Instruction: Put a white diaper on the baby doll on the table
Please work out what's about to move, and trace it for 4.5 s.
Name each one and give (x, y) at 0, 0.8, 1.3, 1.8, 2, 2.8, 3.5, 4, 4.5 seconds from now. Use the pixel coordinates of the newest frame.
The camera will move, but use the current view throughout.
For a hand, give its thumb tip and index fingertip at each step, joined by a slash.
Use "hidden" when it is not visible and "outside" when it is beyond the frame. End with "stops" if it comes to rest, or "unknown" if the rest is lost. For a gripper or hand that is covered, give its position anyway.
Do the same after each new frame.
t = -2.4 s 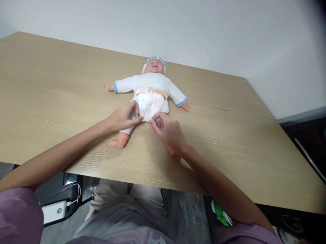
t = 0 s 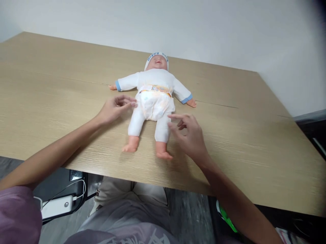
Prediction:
baby doll in white outfit: (155, 93) (171, 118) (138, 243) (139, 236) (139, 236) (139, 236) (140, 212) (134, 228) (131, 238)
white diaper: (154, 104) (181, 133) outside outside outside outside outside (173, 237) (166, 203)
left hand: (138, 103)/(135, 102) (137, 119)/(127, 111) outside/(101, 231) (121, 238)/(113, 217) outside/(150, 238) outside (173, 243)/(170, 225) outside/(180, 240) outside
right hand: (170, 122)/(169, 115) (185, 103)/(182, 92) (160, 205)/(146, 188) (159, 222)/(156, 214) (161, 214)/(158, 214) (166, 204)/(161, 197) outside unknown

